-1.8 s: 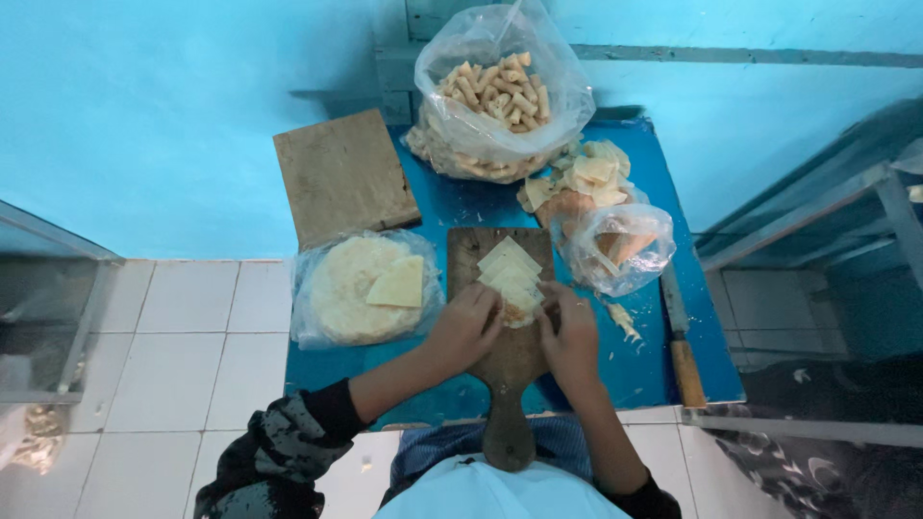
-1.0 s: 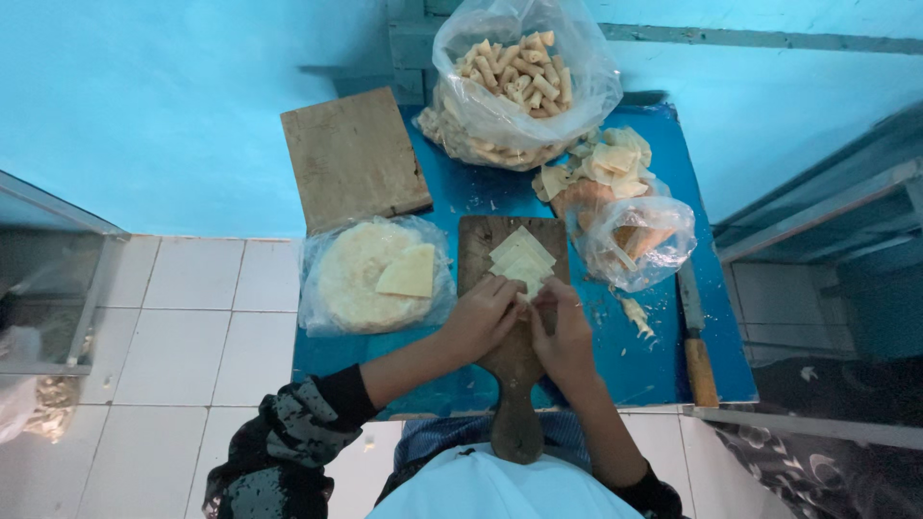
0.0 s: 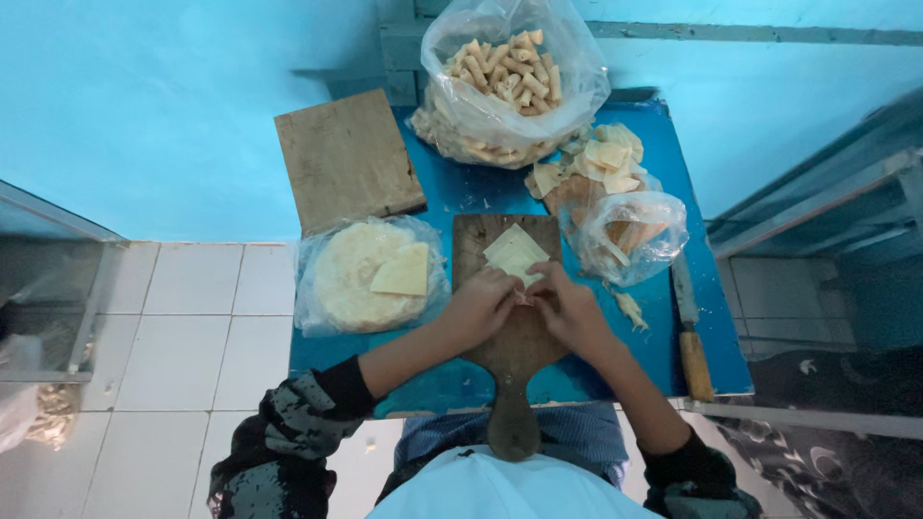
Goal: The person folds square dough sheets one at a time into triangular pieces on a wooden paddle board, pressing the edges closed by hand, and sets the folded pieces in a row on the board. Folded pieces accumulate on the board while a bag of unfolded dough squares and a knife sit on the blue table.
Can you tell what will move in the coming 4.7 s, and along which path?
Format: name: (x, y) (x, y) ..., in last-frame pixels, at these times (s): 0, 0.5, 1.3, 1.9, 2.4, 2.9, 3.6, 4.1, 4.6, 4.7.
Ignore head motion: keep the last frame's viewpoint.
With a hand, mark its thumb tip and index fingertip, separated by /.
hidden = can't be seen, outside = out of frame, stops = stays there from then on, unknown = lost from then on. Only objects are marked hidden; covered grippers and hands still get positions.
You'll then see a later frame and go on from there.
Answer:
thin pale dough wrapper: (521, 278) (521, 276) (519, 275) (518, 276) (515, 277) (512, 269) (521, 255) (738, 301) hidden hidden
left hand: (516, 302)/(517, 295) (516, 300)/(516, 294) (509, 295)/(511, 292) (507, 300)/(505, 293) (508, 295)/(508, 286) (505, 292)/(505, 279) (508, 279)/(506, 244) (509, 271)/(498, 233) (507, 283)/(503, 256) (506, 283)/(501, 257)
right hand: (530, 300)/(531, 271) (536, 312)/(532, 288) (533, 295)/(523, 272) (529, 300)/(519, 272) (523, 297)/(516, 271) (523, 293)/(514, 270) (529, 264)/(548, 236) (719, 285)/(757, 286) (630, 218)/(651, 206) (619, 245)/(637, 232)

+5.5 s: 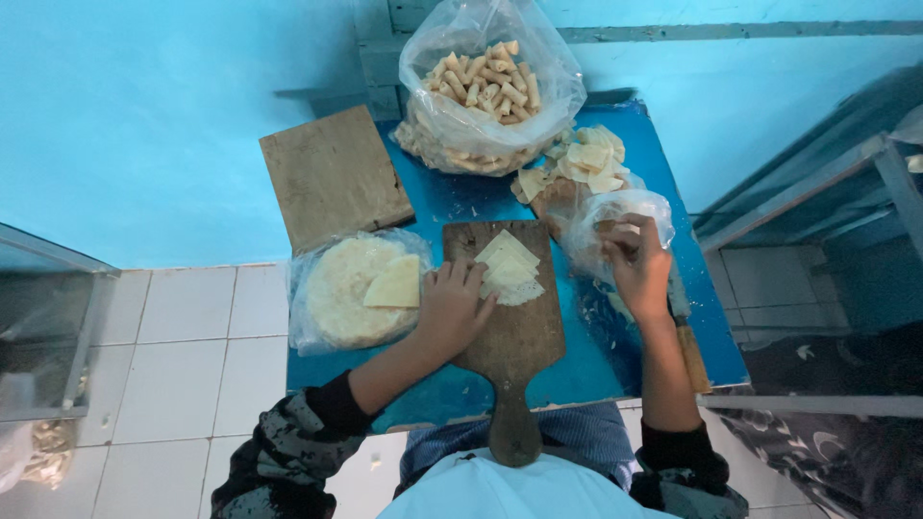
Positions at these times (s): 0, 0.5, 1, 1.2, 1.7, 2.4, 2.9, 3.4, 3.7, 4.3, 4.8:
small white plastic spoon: hidden hidden (649, 253) (575, 275) (532, 288) (590, 267) (627, 253) (552, 283) (532, 289) (631, 242) (600, 249)
left hand: (494, 297)/(483, 269) (495, 305)/(480, 277) (490, 297)/(485, 280) (486, 291)/(482, 276) (488, 287)/(482, 269) (489, 289)/(483, 273) (490, 291)/(484, 276) (491, 291)/(485, 273) (491, 289)/(485, 273) (506, 290)/(510, 277) (509, 298)/(510, 288)
right hand: (609, 240)/(624, 222) (616, 240)/(638, 223) (693, 266)/(726, 256) (622, 283)/(646, 268) (571, 318)/(569, 309) (634, 244)/(648, 239) (665, 261)/(694, 250) (593, 299)/(611, 293) (571, 322)/(569, 320) (660, 257)/(676, 233) (546, 293)/(548, 265)

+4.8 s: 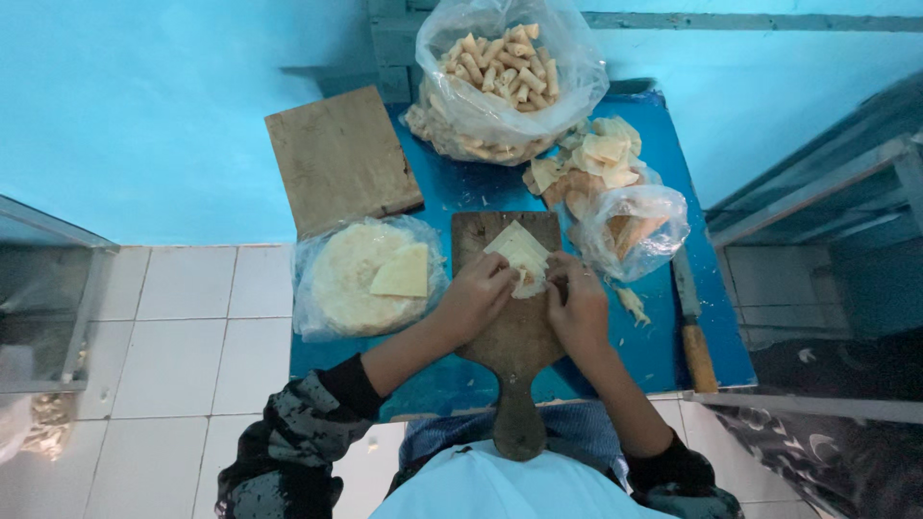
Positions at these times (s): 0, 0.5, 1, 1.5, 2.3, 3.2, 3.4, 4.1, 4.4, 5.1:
thin pale dough wrapper: (526, 274) (522, 264) (522, 268) (517, 266) (514, 264) (516, 262) (513, 260) (509, 248) (518, 243) (540, 32)
left hand: (512, 289)/(513, 280) (512, 288)/(520, 271) (517, 304)/(518, 283) (510, 285)/(512, 277) (505, 281)/(509, 275) (504, 277)/(507, 270) (505, 275)/(504, 268) (500, 259)/(505, 234) (515, 262)/(507, 219) (504, 255)/(497, 217)
right hand: (549, 286)/(553, 258) (526, 288)/(540, 252) (537, 286)/(537, 260) (530, 280)/(534, 255) (528, 278)/(529, 253) (529, 274)/(521, 253) (527, 276)/(520, 261) (530, 262)/(520, 237) (531, 254)/(548, 226) (606, 135)/(633, 81)

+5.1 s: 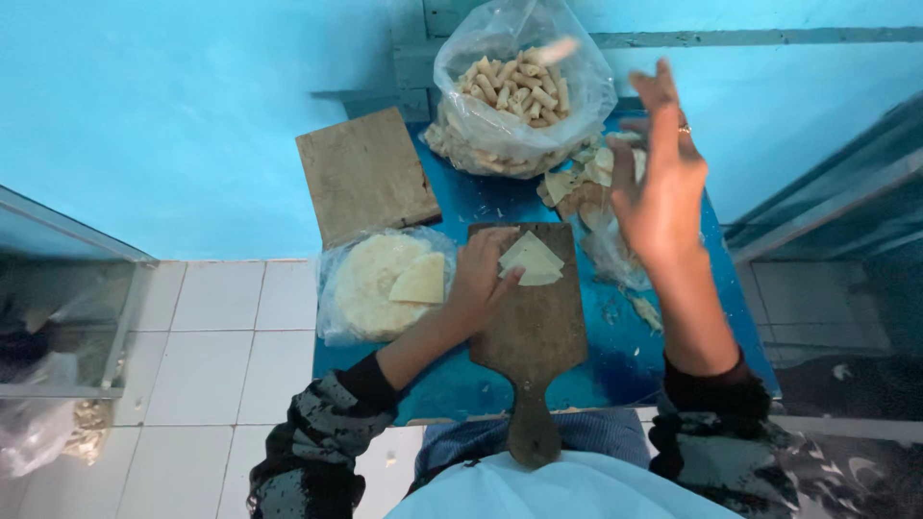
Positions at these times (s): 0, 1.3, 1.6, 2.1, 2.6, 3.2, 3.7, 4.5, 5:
small white plastic spoon: hidden hidden hidden (625, 261) (663, 255) (556, 266) (627, 253) stops
left hand: (522, 268)/(514, 230) (504, 289)/(499, 268) (502, 289)/(499, 266) (503, 284)/(503, 261) (503, 279)/(505, 257) (511, 273)/(510, 254) (518, 274)/(520, 255) (529, 281)/(531, 264) (530, 282)/(535, 264)
right hand: (621, 148)/(645, 96) (608, 254)/(618, 232) (642, 231)/(652, 218) (644, 269)/(655, 233) (705, 266)/(729, 241) (589, 280)/(592, 263) (636, 281)/(658, 284) (561, 282)/(562, 252) (546, 278)/(550, 247)

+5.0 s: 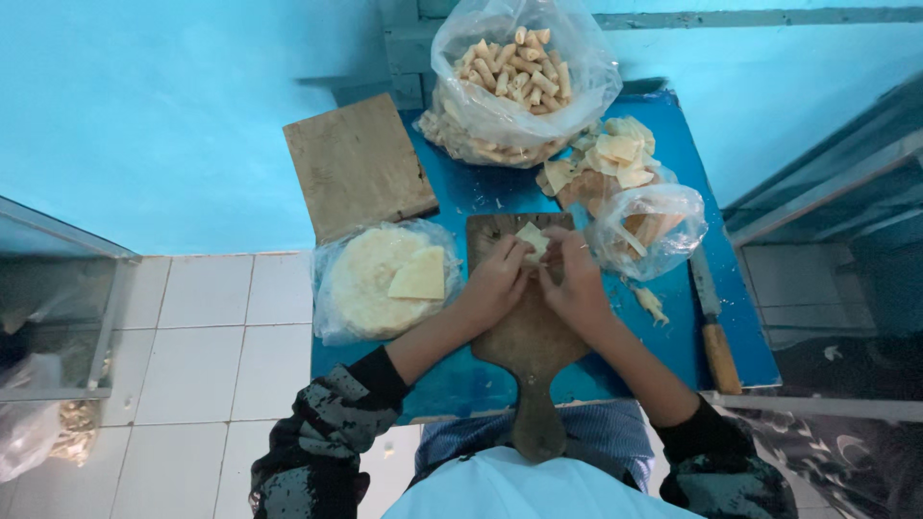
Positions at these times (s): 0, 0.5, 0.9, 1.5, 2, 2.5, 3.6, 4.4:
thin pale dough wrapper: (534, 248) (533, 248) (528, 247) (523, 243) (524, 246) (524, 247) (519, 242) (517, 237)
left hand: (526, 272)/(531, 253) (530, 278)/(528, 268) (523, 272)/(525, 265) (508, 258)/(513, 254) (515, 270)/(512, 260) (512, 266)/(515, 261) (510, 263)/(512, 252) (509, 247)/(510, 227)
right hand: (542, 267)/(547, 236) (547, 277)/(538, 245) (541, 277)/(536, 244) (534, 258)/(525, 227) (536, 268)/(524, 241) (536, 264)/(523, 232) (529, 262)/(518, 226) (529, 252)/(521, 219)

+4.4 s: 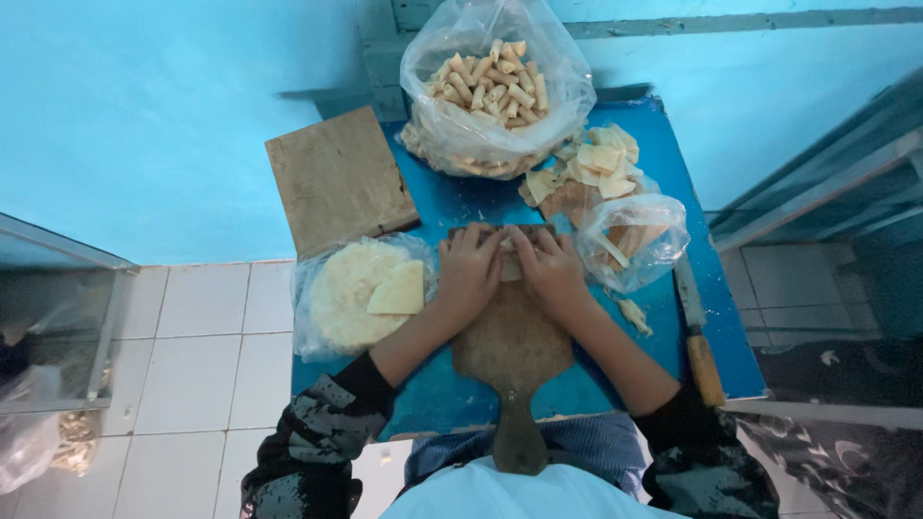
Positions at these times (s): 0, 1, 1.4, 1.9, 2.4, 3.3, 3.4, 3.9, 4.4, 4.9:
thin pale dough wrapper: (506, 245) (513, 250) (506, 252) (511, 254) (515, 253) (513, 260) (514, 262) (506, 263) (520, 292) (527, 298)
left hand: (501, 254)/(502, 234) (512, 262)/(515, 250) (508, 266)/(515, 238) (501, 262)/(513, 234) (505, 257)/(513, 228) (507, 262)/(511, 247) (506, 262)/(511, 249) (500, 261)/(502, 256) (516, 288)/(519, 281) (524, 293)/(527, 288)
right hand: (522, 258)/(512, 226) (522, 262)/(541, 206) (522, 265)/(540, 204) (521, 269)/(542, 206) (528, 265)/(548, 205) (525, 274)/(547, 222) (525, 276)/(547, 224) (597, 266)/(594, 243) (635, 327)/(625, 300) (637, 323)/(625, 307)

